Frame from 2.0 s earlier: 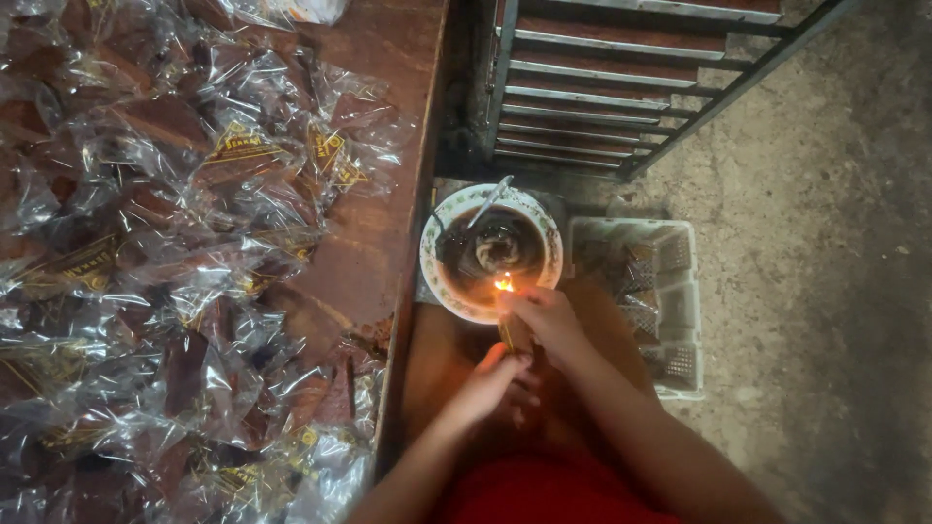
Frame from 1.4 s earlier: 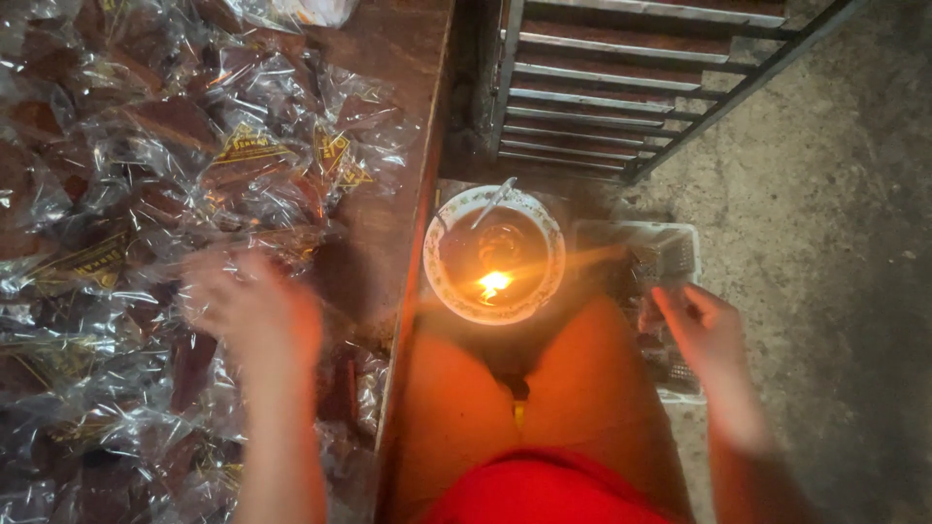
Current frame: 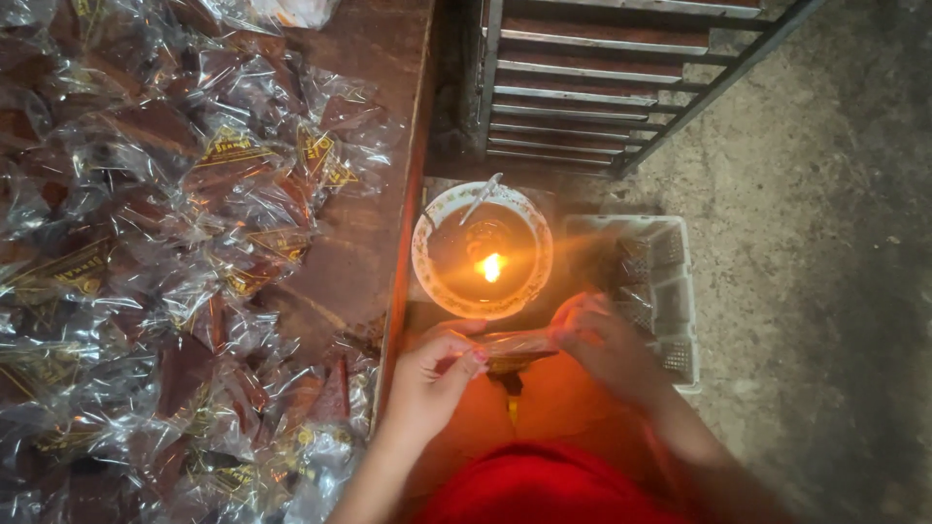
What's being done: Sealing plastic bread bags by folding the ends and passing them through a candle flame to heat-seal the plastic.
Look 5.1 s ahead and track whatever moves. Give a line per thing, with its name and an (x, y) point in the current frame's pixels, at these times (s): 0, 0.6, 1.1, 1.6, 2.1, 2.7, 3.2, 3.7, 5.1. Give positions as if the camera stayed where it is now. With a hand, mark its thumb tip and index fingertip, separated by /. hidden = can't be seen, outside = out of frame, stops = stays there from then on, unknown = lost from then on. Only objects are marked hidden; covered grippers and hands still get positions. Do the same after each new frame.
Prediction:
clear bread bag with gold label: (513, 346) (513, 357) (506, 329) (541, 354) hidden hidden hidden hidden hidden
clear bread bag with gold label: hidden hidden hidden hidden (192, 285) (488, 352) (500, 373) (507, 349) (590, 322)
left hand: (482, 356)/(482, 362) (515, 372)/(521, 362) (523, 353)/(506, 340) (489, 376)/(501, 321) (182, 291)/(177, 285) (482, 363)/(462, 321) (459, 363)/(458, 373) (510, 380)/(488, 319) (423, 305)/(410, 274)
right hand: (551, 334)/(561, 353) (500, 327)/(514, 352) (485, 305)/(503, 285) (535, 370)/(540, 330) (658, 309)/(655, 295) (504, 352)/(522, 363) (567, 309)/(569, 320) (535, 334)/(543, 358) (576, 326)/(580, 334)

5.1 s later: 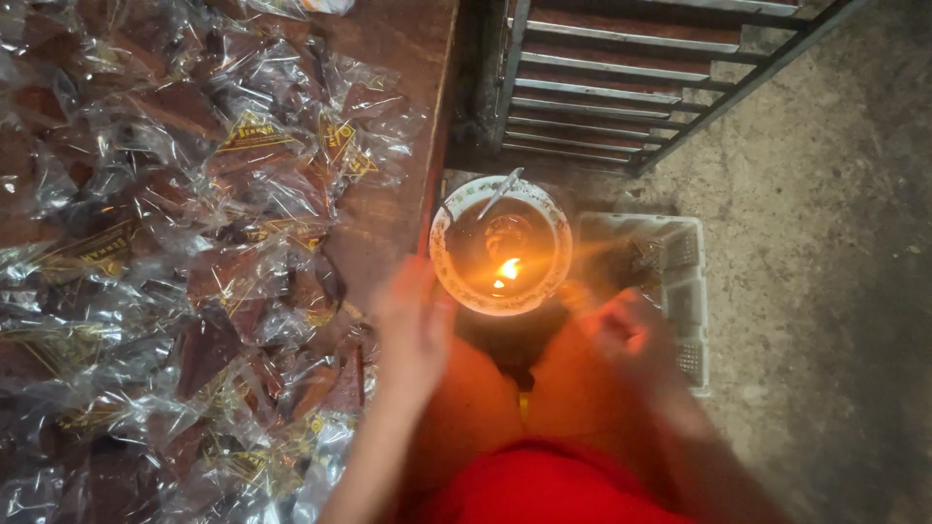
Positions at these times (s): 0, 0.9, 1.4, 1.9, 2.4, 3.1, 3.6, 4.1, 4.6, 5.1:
clear bread bag with gold label: hidden (521, 359) (527, 342) (527, 353) (526, 335) (678, 321) hidden hidden hidden hidden
clear bread bag with gold label: hidden hidden (315, 274) (315, 274) (315, 274) (309, 272) (547, 361) (564, 355) (537, 346) (533, 352)
left hand: (445, 296)/(434, 264) (497, 357)/(500, 360) (500, 334)/(502, 338) (534, 366)/(537, 351) (541, 363)/(529, 334) (310, 283)/(301, 280) (515, 367)/(543, 363) (524, 356)/(526, 348) (505, 343)/(510, 350) (534, 372)/(530, 330)
right hand: (597, 323)/(601, 332) (568, 321)/(552, 323) (564, 336)/(575, 352) (520, 340)/(519, 327) (508, 320)/(527, 290) (676, 343)/(698, 297) (528, 383)/(526, 347) (595, 317)/(629, 275) (546, 360)/(532, 346) (542, 344)/(551, 320)

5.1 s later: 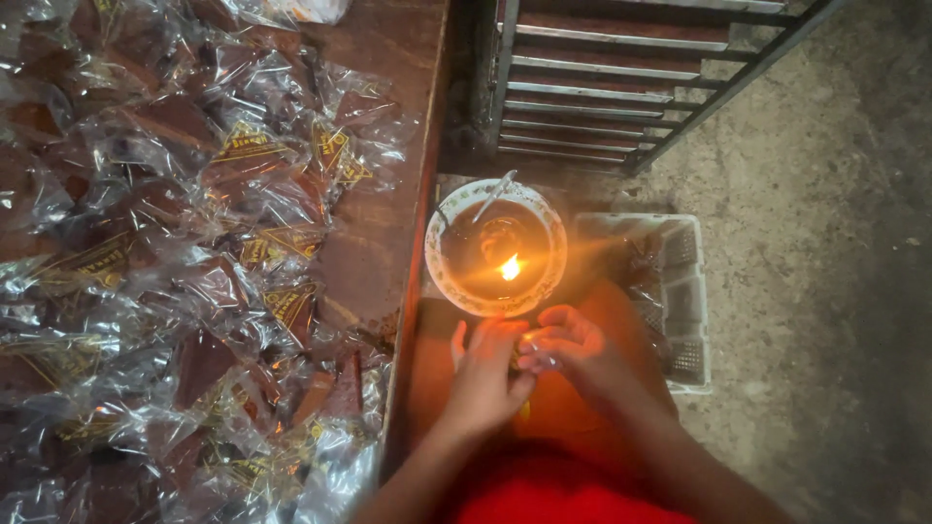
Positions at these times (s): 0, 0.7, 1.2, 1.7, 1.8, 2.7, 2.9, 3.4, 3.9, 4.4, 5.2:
clear bread bag with gold label: (527, 354) (513, 327) (606, 312) hidden hidden hidden hidden hidden hidden hidden hidden
clear bread bag with gold label: (290, 309) (290, 309) (290, 309) (331, 293) (353, 299) (502, 354) (515, 385) (502, 404) (517, 368) (536, 343) (524, 337)
left hand: (529, 373)/(525, 332) (534, 345)/(516, 328) (437, 319)/(425, 274) (348, 310)/(332, 303) (379, 316)/(363, 307) (533, 380)/(494, 302) (532, 404)/(520, 355) (497, 398)/(501, 381) (502, 373)/(488, 337) (495, 369)/(500, 373) (532, 370)/(520, 325)
right hand: (537, 345)/(546, 321) (512, 298)/(531, 299) (592, 294)/(597, 293) (614, 329)/(611, 307) (582, 337)/(573, 320) (524, 354)/(535, 372) (514, 381)/(519, 386) (506, 417)/(504, 406) (542, 351)/(554, 294) (614, 325)/(626, 333) (537, 338)/(550, 335)

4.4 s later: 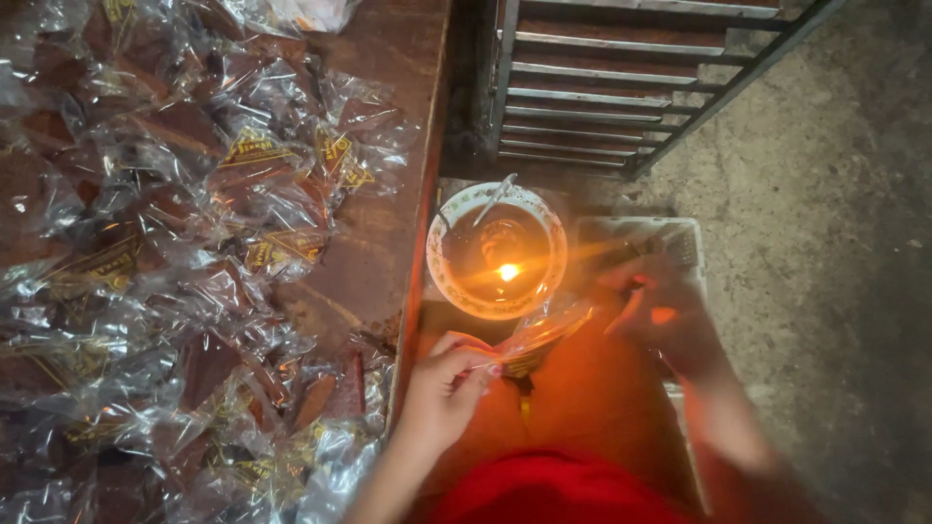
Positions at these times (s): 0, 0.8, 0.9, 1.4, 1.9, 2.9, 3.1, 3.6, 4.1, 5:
clear bread bag with gold label: (536, 339) (525, 334) (521, 337) (515, 311) (517, 340) hidden hidden hidden hidden hidden
clear bread bag with gold label: (313, 403) (313, 403) (313, 403) (313, 403) (313, 403) (285, 391) (280, 389) (482, 393) (507, 374) (530, 338)
brown triangular bread piece: (351, 387) (351, 387) (351, 387) (351, 387) (351, 387) (348, 320) (388, 243) stops
left hand: (496, 365)/(501, 370) (533, 368)/(521, 323) (527, 352)/(521, 330) (526, 323)/(536, 345) (524, 362)/(504, 328) (338, 350)/(280, 317) (308, 379)/(293, 375) (454, 365)/(464, 363) (520, 397)/(518, 361) (513, 353)/(500, 303)
right hand: (613, 322)/(626, 330) (538, 335)/(551, 333) (531, 345)/(530, 312) (506, 287)/(529, 289) (522, 336)/(534, 322) (650, 301)/(644, 290) (639, 311)/(629, 307) (547, 375)/(537, 333) (532, 380)/(549, 359) (522, 442)/(504, 353)

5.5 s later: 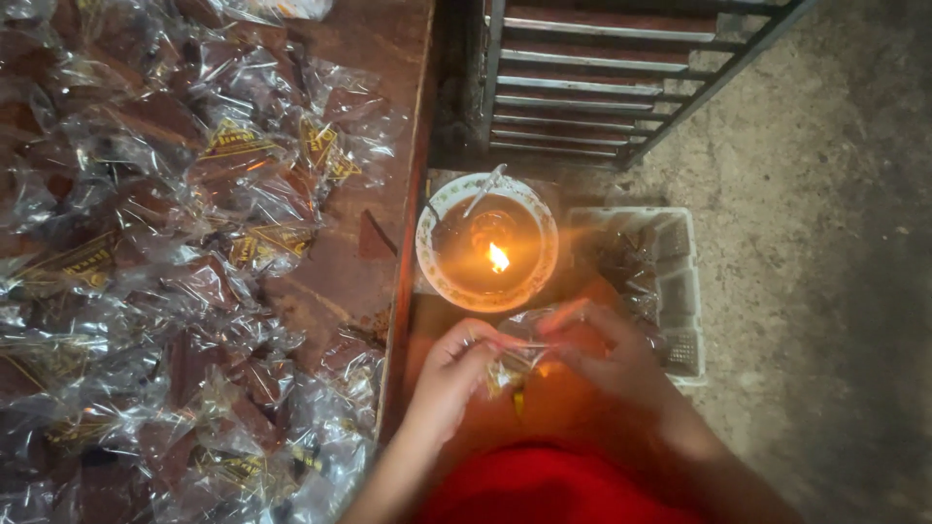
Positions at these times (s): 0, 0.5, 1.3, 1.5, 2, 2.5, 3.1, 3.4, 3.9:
clear bread bag with gold label: (515, 357) (523, 338) (504, 343) (514, 336) (483, 324) (631, 283) hidden hidden hidden
clear bread bag with gold label: (317, 140) (317, 140) (317, 140) (317, 140) (317, 140) (317, 140) (336, 127) (422, 165) (558, 341)
left hand: (496, 347)/(500, 348) (492, 335)/(508, 353) (524, 344)/(504, 347) (533, 353)/(537, 345) (498, 326)/(468, 299) (375, 273)/(384, 250) (362, 156)/(362, 152) (408, 176)/(401, 182) (537, 349)/(547, 335)
right hand: (552, 346)/(546, 332) (584, 307)/(567, 321) (527, 340)/(544, 327) (517, 318)/(517, 326) (499, 327)/(508, 333) (643, 302)/(650, 301) (648, 322)/(650, 329) (601, 320)/(603, 316) (556, 326)/(570, 339)

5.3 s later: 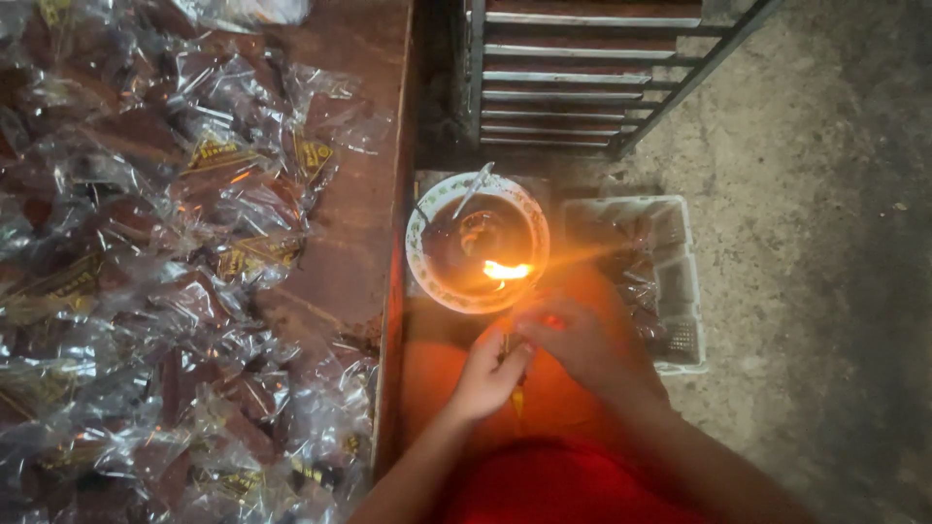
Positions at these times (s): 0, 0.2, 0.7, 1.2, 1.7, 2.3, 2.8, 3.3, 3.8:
clear bread bag with gold label: (513, 346) (515, 317) (551, 346) hidden hidden hidden hidden hidden hidden
clear bread bag with gold label: (265, 207) (265, 207) (265, 207) (278, 229) (525, 330) (528, 326) (519, 325) (522, 344) (524, 356)
left hand: (530, 344)/(536, 345) (536, 333)/(534, 334) (522, 360)/(525, 314) (271, 234)/(268, 234) (528, 361)/(499, 287) (518, 364)/(518, 368) (532, 352)/(511, 298) (536, 366)/(549, 356) (512, 360)/(518, 322)
right hand: (520, 327)/(522, 320) (501, 295)/(503, 299) (564, 322)/(558, 316) (640, 327)/(640, 300) (533, 358)/(539, 344) (550, 356)/(556, 298) (540, 325)/(536, 330) (507, 307)/(519, 325) (518, 352)/(521, 330)

